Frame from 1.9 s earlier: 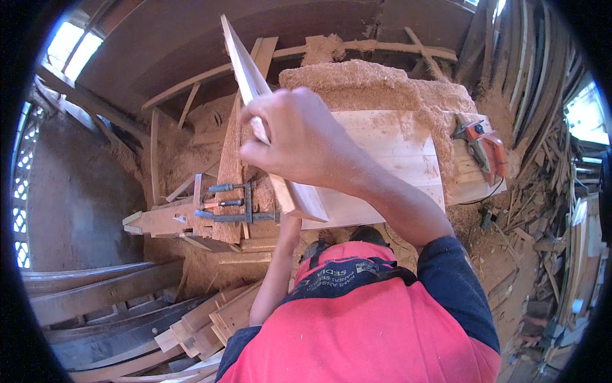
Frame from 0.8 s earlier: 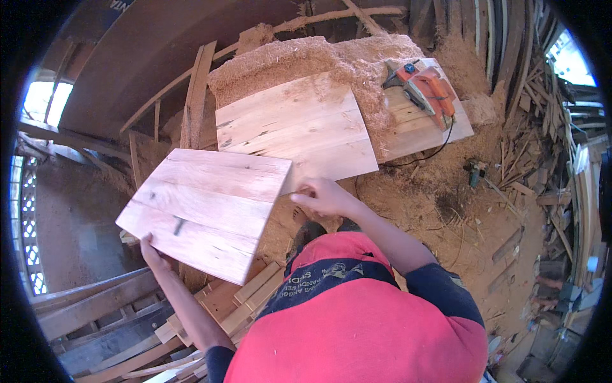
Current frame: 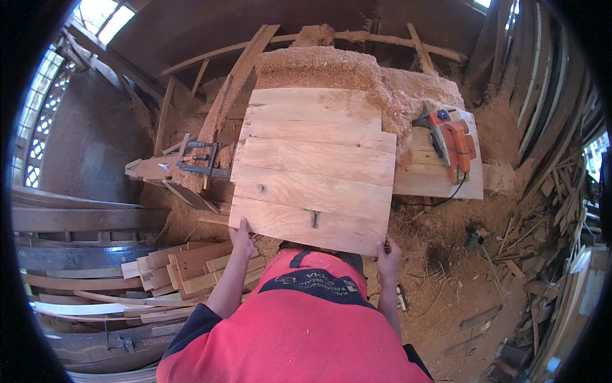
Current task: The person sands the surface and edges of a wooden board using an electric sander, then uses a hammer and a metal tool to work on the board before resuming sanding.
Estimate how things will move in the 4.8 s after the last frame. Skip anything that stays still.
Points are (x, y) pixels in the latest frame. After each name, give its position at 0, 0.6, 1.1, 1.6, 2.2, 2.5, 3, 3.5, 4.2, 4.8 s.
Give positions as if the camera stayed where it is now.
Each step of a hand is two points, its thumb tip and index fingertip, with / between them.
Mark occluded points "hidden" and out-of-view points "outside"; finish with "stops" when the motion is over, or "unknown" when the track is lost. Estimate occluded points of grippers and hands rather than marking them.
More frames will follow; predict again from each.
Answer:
light wooden panel with dark knots: (313, 187) (308, 149) (314, 151) (319, 154) (322, 152) (321, 152) (334, 158) (318, 151) (312, 148) (312, 148)
metal F-clamp with grey handle: (209, 161) (209, 161) (209, 161) (209, 161) (209, 161) (209, 161) (209, 161) (215, 161) (202, 126) (228, 120)
left hand: (243, 217)/(237, 216) (238, 175)/(237, 175) (240, 184)/(239, 185) (242, 189)/(242, 190) (250, 169)/(250, 167) (252, 172)/(252, 170) (220, 176)/(222, 182) (212, 165)/(217, 168) (207, 140)/(208, 136) (237, 130)/(235, 126)
right hand: (379, 241)/(381, 233) (372, 194)/(376, 187) (382, 195)/(385, 190) (386, 200)/(386, 198) (396, 194)/(395, 192) (396, 190)/(392, 189) (397, 192)/(402, 196) (362, 160)/(371, 158) (212, 113)/(218, 103) (240, 104)/(244, 107)

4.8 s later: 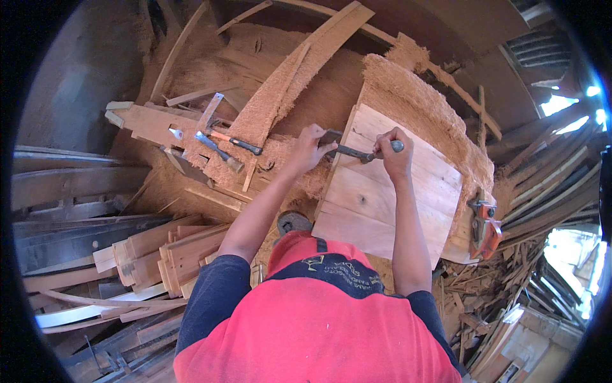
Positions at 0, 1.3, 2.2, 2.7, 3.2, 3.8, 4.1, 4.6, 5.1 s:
metal F-clamp with grey handle: (359, 152) (356, 144) (364, 140) (369, 139) (359, 139) (359, 144) stops
orange electric planer-sander with blue knob: (484, 228) (484, 228) (484, 228) (483, 225) (477, 226) (473, 263) (424, 290) (431, 284) (432, 260)
left hand: (335, 148)/(330, 138) (335, 128)/(322, 110) (390, 155)/(379, 133) (377, 129)/(367, 131) (363, 127)/(356, 131) (463, 285)/(473, 268) (444, 311)/(459, 301) (447, 309)/(457, 298) (427, 276)/(401, 274)
right hand: (376, 135)/(380, 143) (376, 144)/(388, 131) (398, 168)/(414, 158) (490, 243)/(499, 247) (484, 241)/(485, 236) (503, 279)/(488, 281) (457, 309)/(446, 304) (456, 312)/(449, 299) (456, 281)/(456, 276)

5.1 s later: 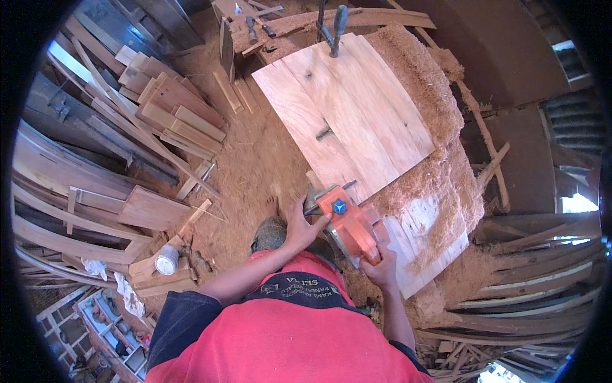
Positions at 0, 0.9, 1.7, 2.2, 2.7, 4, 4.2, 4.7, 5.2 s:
orange electric planer-sander with blue knob: (352, 227) (318, 167) (262, 88) (284, 120) (344, 214) (325, 185) (350, 221) (295, 141) (243, 67)
left hand: (330, 218)/(303, 196) (295, 160)/(275, 149) (236, 87)/(229, 84) (252, 110)/(248, 108) (317, 206)/(297, 189) (291, 175)/(275, 160) (319, 214)/(301, 194) (270, 136)/(255, 125) (222, 65)/(217, 64)
right hand: (363, 258)/(367, 251) (323, 198)/(328, 186) (254, 101)/(265, 96) (277, 137)/(290, 117) (347, 247)/(358, 233) (323, 217)/(334, 206) (349, 258)/(362, 242) (295, 168)/(305, 156) (240, 73)/(249, 69)

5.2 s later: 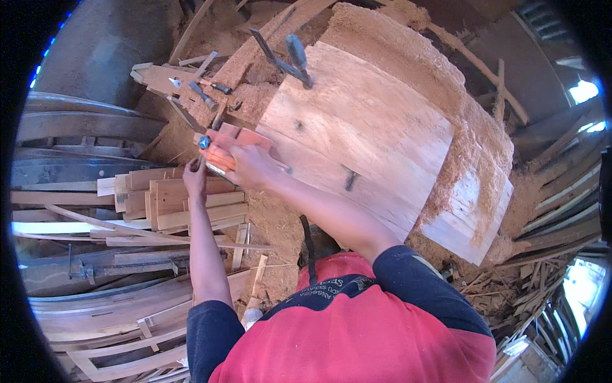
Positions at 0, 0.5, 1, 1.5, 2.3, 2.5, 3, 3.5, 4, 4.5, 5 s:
orange electric planer-sander with blue knob: (228, 153) (391, 240) (380, 232) (274, 176) (387, 237) (401, 245) (300, 188) (249, 165) (409, 252) (342, 215) (239, 158)
left hand: (204, 157)/(198, 156) (365, 241)/(338, 228) (353, 233)/(326, 221) (248, 178)/(234, 175) (360, 239)/(332, 229) (374, 249)/(346, 238) (271, 189)/(255, 186) (219, 168)/(214, 166) (383, 255)/(357, 242) (314, 215)/(287, 205) (214, 162)/(203, 163)
right hand: (232, 171)/(237, 158) (408, 267)/(414, 250) (395, 260)/(400, 244) (280, 199)/(287, 184) (403, 266)/(409, 248) (417, 274)/(422, 256) (309, 213)/(314, 196) (254, 186)/(260, 174) (424, 278)/(432, 261) (356, 244)/(362, 226) (240, 177)/(247, 164)

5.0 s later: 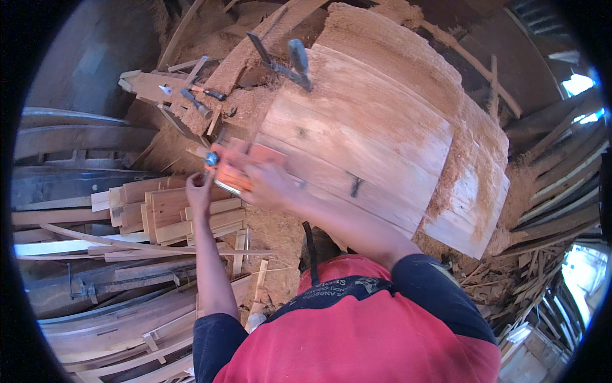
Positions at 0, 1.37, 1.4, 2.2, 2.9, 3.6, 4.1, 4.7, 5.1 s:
orange electric planer-sander with blue knob: (239, 169) (303, 201) (297, 197) (370, 228) (354, 222) (246, 171) (418, 251) (320, 208) (239, 170)
left hand: (212, 173)/(201, 174) (276, 201)/(254, 199) (269, 198)/(248, 196) (341, 230)/(315, 221) (325, 224)/(299, 217) (215, 174)/(211, 173) (392, 255)/(366, 245) (291, 209)/(269, 201) (213, 173)/(205, 173)
right hand: (243, 190)/(249, 176) (319, 228)/(321, 209) (311, 224)/(312, 205) (387, 257)/(391, 236) (370, 249)/(372, 232) (257, 197)/(263, 183) (433, 277)/(437, 260) (336, 236)/(340, 220) (247, 193)/(249, 176)

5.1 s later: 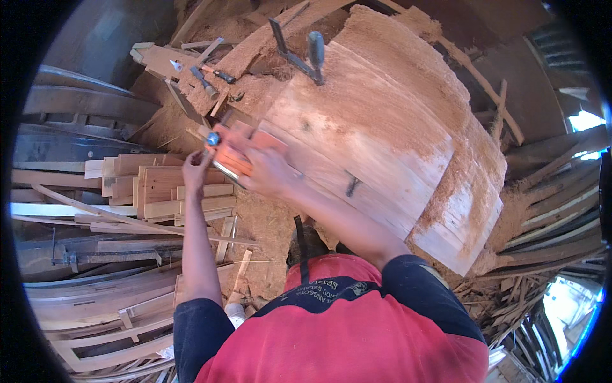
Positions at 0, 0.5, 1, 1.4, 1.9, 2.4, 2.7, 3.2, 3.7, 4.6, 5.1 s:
orange electric planer-sander with blue knob: (238, 153) (374, 240) (371, 237) (288, 185) (263, 167) (409, 263) (375, 240) (277, 179) (304, 193) (333, 206) (250, 153)
left hand: (212, 153)/(203, 152) (347, 237)/(323, 222) (344, 236)/(318, 219) (259, 182)/(239, 172) (230, 162)/(221, 159) (383, 262)/(357, 247) (347, 240)/(320, 225) (248, 176)/(233, 170) (270, 189)/(254, 183) (309, 205)/(272, 194) (223, 148)/(208, 148)
right hand: (244, 176)/(248, 160) (388, 269)/(393, 249) (384, 267)/(389, 253) (298, 212)/(302, 196) (269, 195)/(276, 177) (422, 288)/(426, 272) (391, 272)/(395, 255) (285, 208)/(291, 190) (313, 225)/(312, 196) (355, 235)/(357, 224) (251, 169)/(256, 157)

